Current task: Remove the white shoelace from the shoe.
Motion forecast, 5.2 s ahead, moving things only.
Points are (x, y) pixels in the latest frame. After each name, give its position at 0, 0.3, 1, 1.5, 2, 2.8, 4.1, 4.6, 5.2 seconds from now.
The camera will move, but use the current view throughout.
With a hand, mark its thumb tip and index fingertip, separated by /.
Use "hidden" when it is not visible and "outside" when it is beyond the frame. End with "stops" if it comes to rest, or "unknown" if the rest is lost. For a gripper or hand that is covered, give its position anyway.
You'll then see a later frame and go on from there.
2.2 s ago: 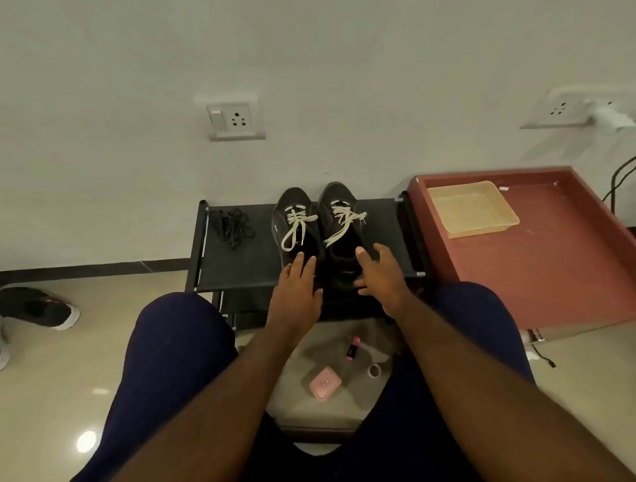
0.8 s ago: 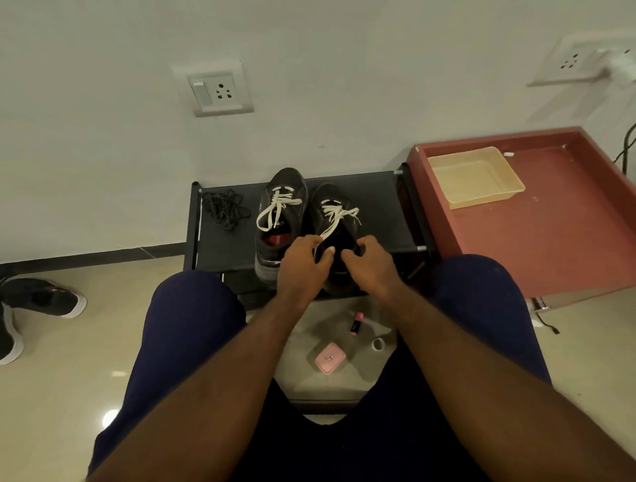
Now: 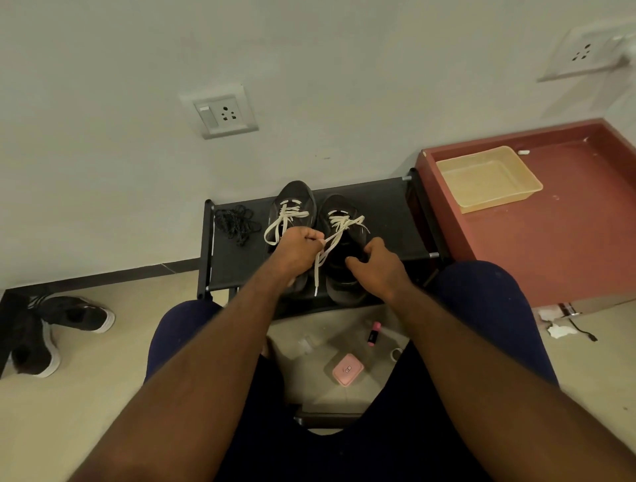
black sneaker: (343, 248) (344, 249) (345, 249) (346, 248) (342, 267) (341, 272) stops
white shoelace: (339, 228) (344, 226) (341, 232) (338, 223) (334, 245) (342, 246) stops
left hand: (320, 241)/(325, 241) (329, 217)/(334, 234) (320, 259)/(313, 268) (292, 192)/(278, 173) (338, 283)/(332, 283) (320, 299)/(318, 272) (335, 266)/(336, 252) (332, 270)/(332, 267) (344, 266)/(339, 267)
right hand: (347, 259)/(364, 253) (347, 258)/(365, 251) (348, 258)/(367, 252) (350, 258)/(367, 250) (347, 287)/(361, 269) (363, 233)/(356, 237) (354, 279)/(351, 259) (350, 280)/(345, 261) (362, 272)/(357, 260)

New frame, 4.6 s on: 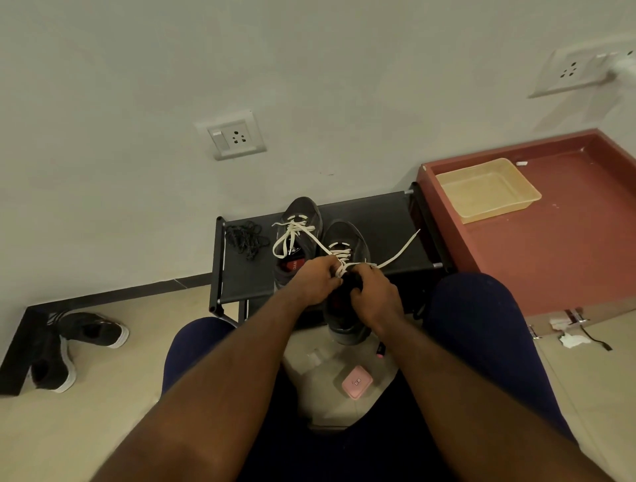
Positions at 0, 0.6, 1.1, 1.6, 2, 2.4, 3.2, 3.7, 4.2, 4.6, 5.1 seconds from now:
black sneaker: (346, 280) (349, 282) (348, 282) (347, 281) (347, 294) (346, 294) (350, 291) stops
white shoelace: (342, 257) (346, 257) (326, 235) (338, 256) (338, 266) (338, 266) (345, 259) stops
left hand: (338, 281)/(338, 277) (349, 276)/(344, 277) (279, 168)/(290, 183) (285, 211)/(277, 200) (338, 299)/(327, 303) (322, 285)/(322, 303) (345, 264)/(344, 269) (343, 267)/(343, 259) (322, 266)/(322, 250) (343, 268)/(343, 268) (338, 267)/(339, 250)
right hand: (355, 290)/(350, 272) (367, 281)/(362, 270) (361, 284)/(357, 269) (363, 286)/(358, 268) (357, 302)/(359, 287) (363, 280)/(365, 285) (360, 276)/(360, 280) (356, 276)/(357, 279) (360, 274)/(361, 275) stops

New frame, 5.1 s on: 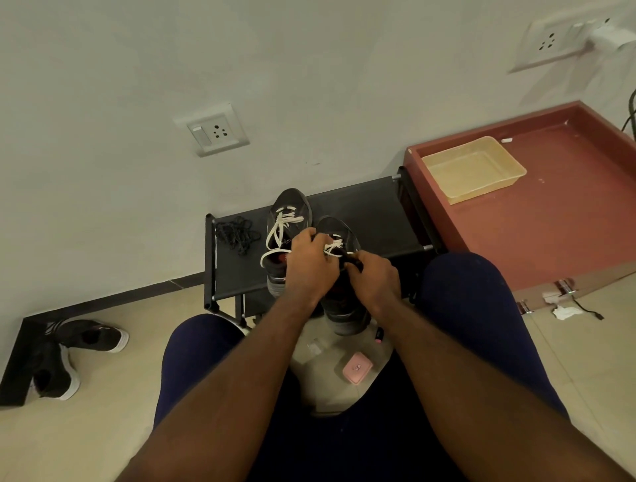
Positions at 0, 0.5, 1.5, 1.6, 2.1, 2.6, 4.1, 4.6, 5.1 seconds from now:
black sneaker: (341, 275) (340, 275) (340, 275) (340, 276) (340, 275) (340, 274) (339, 275) (336, 285) (334, 287)
left hand: (327, 255)/(327, 238) (311, 248)/(316, 241) (333, 253)/(333, 254) (327, 253)/(331, 257) (333, 251)/(332, 246) (301, 235)/(302, 229) (330, 279)/(314, 279) (316, 276)/(315, 298) (318, 285)/(321, 295)
right hand: (348, 261)/(351, 260) (347, 261)/(351, 263) (344, 261)/(347, 260) (344, 263)/(348, 260) (344, 262)/(346, 258) (343, 261)/(347, 259) (343, 267)/(345, 259) (346, 269)/(355, 265) (324, 273)/(326, 272)

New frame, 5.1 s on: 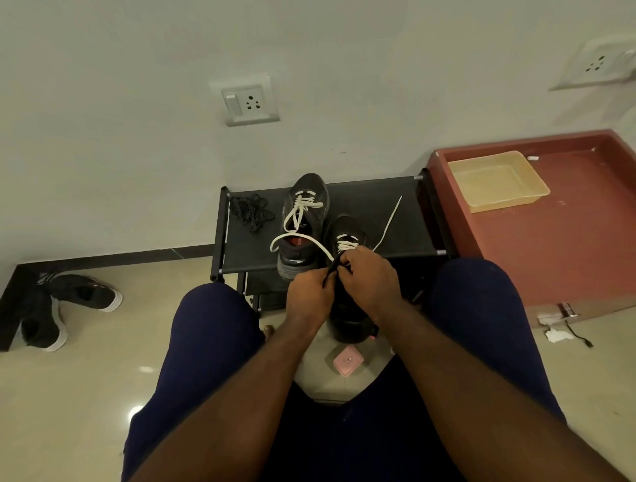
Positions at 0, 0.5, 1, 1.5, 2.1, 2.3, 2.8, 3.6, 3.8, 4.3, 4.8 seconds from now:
white shoelace: (346, 245) (349, 250) (348, 245) (350, 249) (350, 248) (349, 246) (350, 248) (349, 250) (354, 249) (355, 249) (371, 244)
left hand: (332, 273)/(334, 283) (333, 269)/(338, 274) (334, 272)/(340, 273) (333, 269)/(331, 260) (330, 264)/(326, 254) (332, 266)/(329, 255) (333, 267)/(331, 256) stops
right hand: (341, 262)/(342, 262) (364, 254)/(366, 259) (343, 266)/(341, 253) (340, 269)/(346, 273) (351, 260)/(361, 274) (340, 261)/(345, 254) (361, 241)/(359, 243) (345, 256)/(348, 263) (352, 246)/(341, 243) (352, 253)/(357, 262) (395, 209)/(386, 193)

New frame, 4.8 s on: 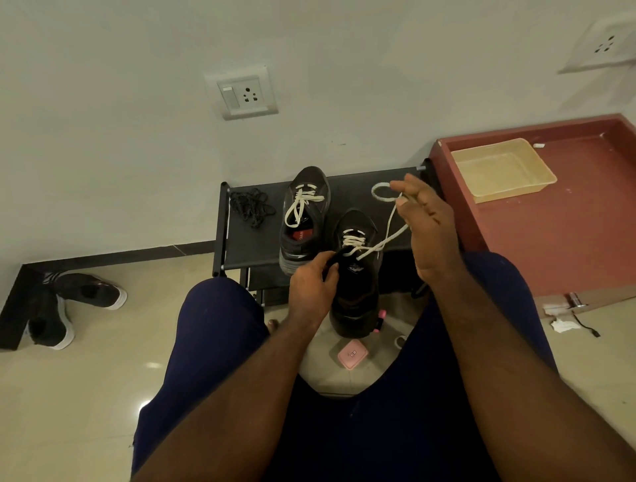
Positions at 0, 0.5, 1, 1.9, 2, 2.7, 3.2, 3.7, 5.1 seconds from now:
white shoelace: (373, 237) (368, 241) (368, 241) (361, 218) (360, 242) (360, 242) (358, 245) (358, 245) (352, 242)
left hand: (335, 264)/(335, 252) (336, 265)/(339, 255) (341, 260)/(340, 269) (342, 142)/(359, 181) (359, 196)/(360, 219) (355, 240)/(362, 240) (353, 233)/(349, 237) (351, 238)/(358, 240) (343, 225)/(345, 218)
right hand: (396, 201)/(387, 184) (359, 278)/(369, 272) (378, 261)/(375, 251) (375, 261)/(367, 243) (375, 259)/(364, 241) (370, 270)/(363, 267) (376, 261)/(372, 255) (377, 264)/(372, 258) (373, 270)/(368, 257)

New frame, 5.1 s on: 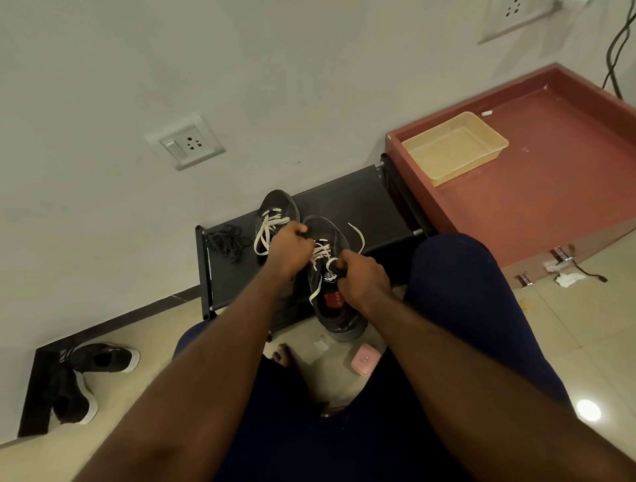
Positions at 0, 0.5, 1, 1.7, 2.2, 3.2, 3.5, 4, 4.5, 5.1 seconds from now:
left hand: (309, 242)/(311, 234) (306, 238)/(311, 238) (325, 254)/(322, 250) (319, 248)/(323, 250) (320, 251)/(330, 248) (324, 261)/(315, 274) (290, 265)/(295, 273) (314, 309)/(309, 315) (311, 320)/(304, 288) (310, 319)/(302, 287)
right hand: (346, 278)/(339, 267) (345, 273)/(339, 264) (346, 278)/(336, 267) (344, 273)/(337, 263) (345, 273)/(337, 263) (337, 270)/(334, 257) (339, 274)/(333, 260) (335, 284)/(335, 273) (328, 272)/(328, 278) (329, 274)/(333, 281)

